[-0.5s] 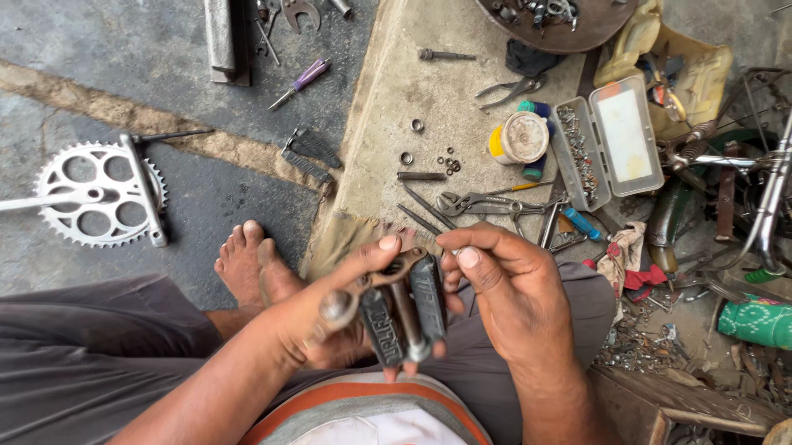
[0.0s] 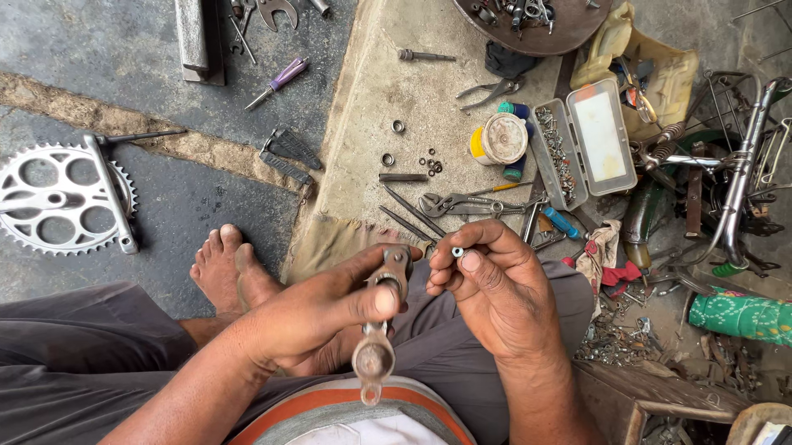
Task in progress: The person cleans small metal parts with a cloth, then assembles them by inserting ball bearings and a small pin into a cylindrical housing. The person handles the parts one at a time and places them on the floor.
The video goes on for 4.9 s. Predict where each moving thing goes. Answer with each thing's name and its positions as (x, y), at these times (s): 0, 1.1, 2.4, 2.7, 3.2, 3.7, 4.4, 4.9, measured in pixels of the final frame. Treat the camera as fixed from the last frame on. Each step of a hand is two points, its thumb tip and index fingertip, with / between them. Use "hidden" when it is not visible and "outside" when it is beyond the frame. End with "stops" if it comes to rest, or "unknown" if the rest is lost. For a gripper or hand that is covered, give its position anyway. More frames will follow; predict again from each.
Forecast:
black bicycle pedal: (385, 303) (381, 269) (368, 246) (367, 242) (365, 241) (364, 246) (332, 248) (353, 226)
small silver nut: (457, 252) (460, 236) (411, 255) (411, 260) (408, 253) hidden hidden hidden
left hand: (389, 289)/(404, 261) (408, 297)/(361, 222) (405, 285)/(335, 203) (401, 291)/(341, 196) (394, 286)/(339, 192) (392, 283)/(337, 195) (367, 277)/(317, 208) (382, 258)/(346, 193)
right hand: (471, 258)/(458, 243) (473, 244)/(458, 225) (414, 258)/(422, 243) (415, 258)/(423, 255) (411, 260)/(417, 249) (403, 261)/(405, 252) (394, 268)/(395, 239) (410, 250)/(412, 229)

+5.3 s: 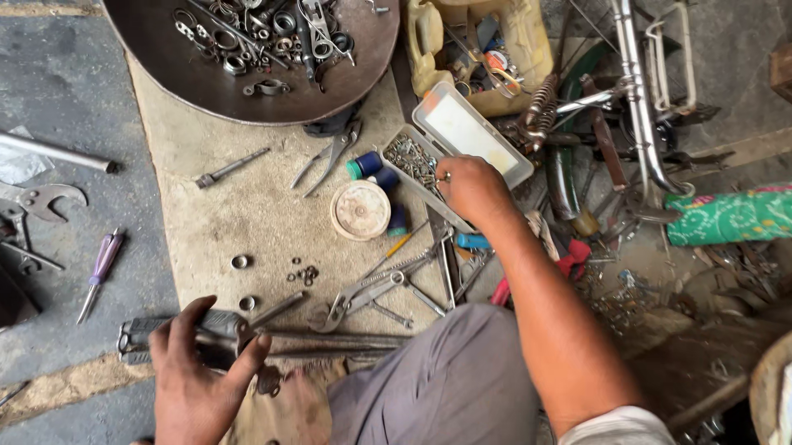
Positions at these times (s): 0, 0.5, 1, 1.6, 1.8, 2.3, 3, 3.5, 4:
black bicycle pedal: (226, 342) (243, 342) (260, 355) (264, 366) (259, 367) (257, 370) (243, 398) (253, 403) (254, 404)
small silver nut: hidden hidden (432, 153) (386, 220) (364, 252) (279, 376) (276, 407) (298, 399) (302, 396)
left hand: (269, 345)/(205, 301) (294, 356)/(225, 304) (305, 370)/(247, 304) (308, 380)/(253, 315) (310, 382)/(241, 316) (301, 392)/(239, 330) (294, 423)/(191, 361) (307, 426)/(198, 365) (309, 429)/(186, 370)
right hand: (434, 179)/(437, 170) (407, 164)/(410, 161) (436, 153)/(437, 143) (436, 150)/(435, 143) (413, 177)/(417, 170) (289, 378)/(275, 358) (289, 409)/(278, 394) (308, 398)/(301, 388) (310, 397)/(307, 388)

